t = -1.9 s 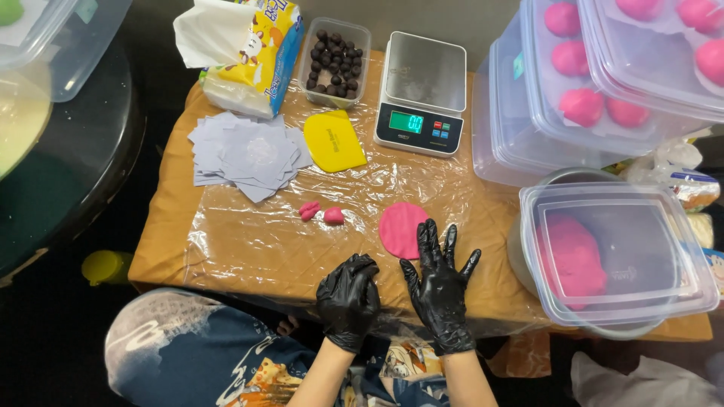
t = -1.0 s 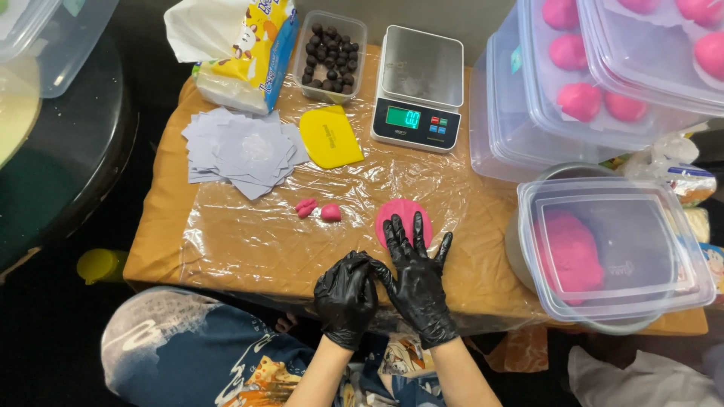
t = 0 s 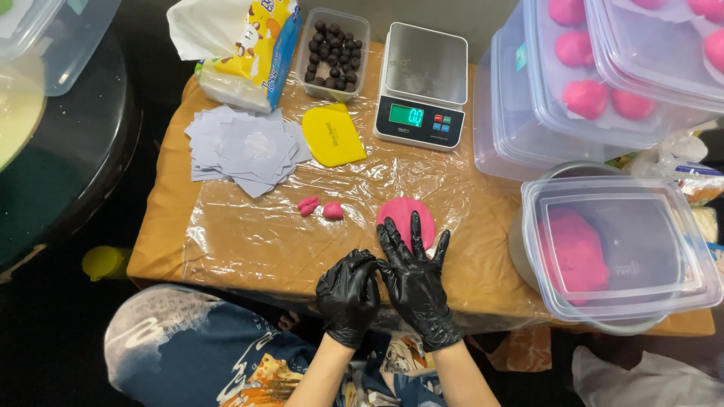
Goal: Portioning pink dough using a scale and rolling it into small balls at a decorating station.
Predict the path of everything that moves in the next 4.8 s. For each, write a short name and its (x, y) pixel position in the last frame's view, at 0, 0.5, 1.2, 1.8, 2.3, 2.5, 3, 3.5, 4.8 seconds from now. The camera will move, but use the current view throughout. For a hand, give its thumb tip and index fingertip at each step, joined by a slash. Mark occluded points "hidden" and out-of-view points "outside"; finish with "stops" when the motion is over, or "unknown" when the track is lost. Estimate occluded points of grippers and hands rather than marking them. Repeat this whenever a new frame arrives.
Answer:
right hand: (378, 263)/(378, 228) (391, 270)/(398, 234) (402, 273)/(408, 237) (401, 278)/(412, 240) (413, 257)/(428, 222) (411, 250)/(427, 216) (407, 236)/(431, 200) (396, 226)/(420, 191) (375, 254)/(381, 215)

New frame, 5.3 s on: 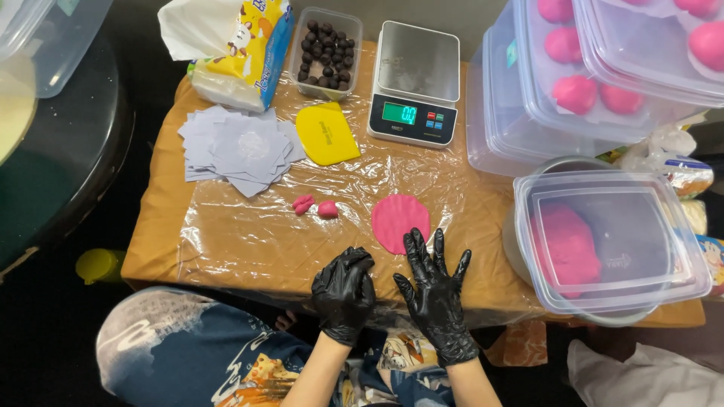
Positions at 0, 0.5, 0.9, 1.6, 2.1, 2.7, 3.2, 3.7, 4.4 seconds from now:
right hand: (397, 274)/(408, 236) (390, 247)/(405, 206) (376, 256)/(384, 216) (377, 255)/(377, 220) (370, 235)/(375, 200) (385, 215)/(382, 186) (336, 75)/(336, 75) (326, 56)/(327, 44) (402, 170)/(416, 148)

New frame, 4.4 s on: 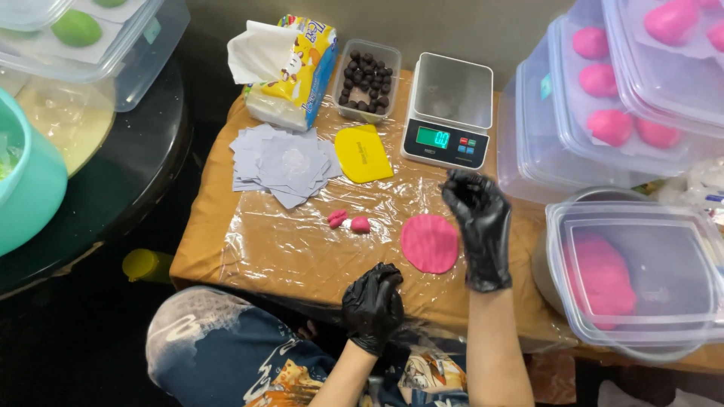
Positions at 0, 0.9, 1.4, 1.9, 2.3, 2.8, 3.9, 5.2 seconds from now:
dark chocolate filling ball: (450, 177) (430, 238) (430, 238) (429, 239) hidden hidden hidden hidden
left hand: (395, 286)/(405, 275) (396, 258)/(389, 239) (411, 240)/(403, 237) (414, 242)/(408, 238) (428, 236)/(423, 233) (420, 220)/(410, 209) (439, 247)/(445, 228) (429, 234)/(425, 223)
right hand: (437, 190)/(451, 169) (449, 239)/(462, 228) (441, 231)/(453, 221) (444, 231)/(450, 227) (436, 236)/(439, 226) (428, 261)/(454, 236) (435, 250)/(452, 207) (444, 246)/(447, 208)

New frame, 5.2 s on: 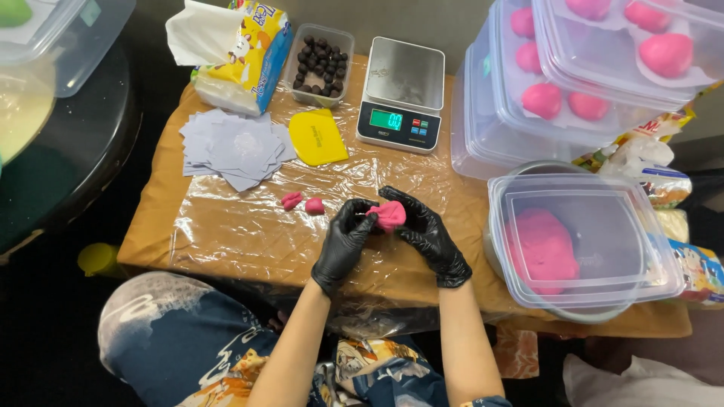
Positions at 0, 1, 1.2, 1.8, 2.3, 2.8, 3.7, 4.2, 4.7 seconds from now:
pink dough portion: (389, 216) (396, 213) (387, 237) (409, 220) (398, 218) (386, 232) (376, 231) (376, 235) (376, 240)
left hand: (377, 215)/(375, 205) (360, 220)/(360, 199) (359, 217)/(356, 191) (353, 211)/(347, 187) (355, 215)/(350, 190) (355, 214)/(348, 189) (355, 213)/(350, 189) (355, 212)/(350, 184) (350, 211)/(345, 182)
right hand: (389, 224)/(392, 188) (380, 210)/(397, 188) (374, 252)/(374, 219) (388, 220)/(414, 196) (377, 221)/(402, 191) (393, 227)/(392, 204) (366, 227)/(377, 195) (359, 246)/(356, 214) (369, 249)/(373, 217)

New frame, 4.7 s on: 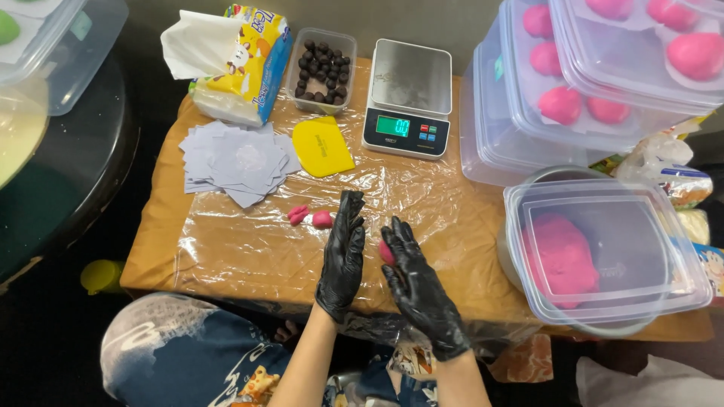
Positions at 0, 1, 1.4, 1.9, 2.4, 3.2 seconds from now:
pink dough portion: (388, 251) (409, 224) (398, 228) (409, 233) (408, 223) (396, 240)
left hand: (361, 223)/(354, 192) (363, 224)/(358, 194) (373, 232)/(364, 202) (373, 286)/(381, 266) stops
right hand: (381, 260)/(384, 226) (387, 228)/(413, 200) (399, 214)/(396, 195) (398, 237)/(409, 212) (398, 232)/(411, 204) (388, 255)/(387, 227)

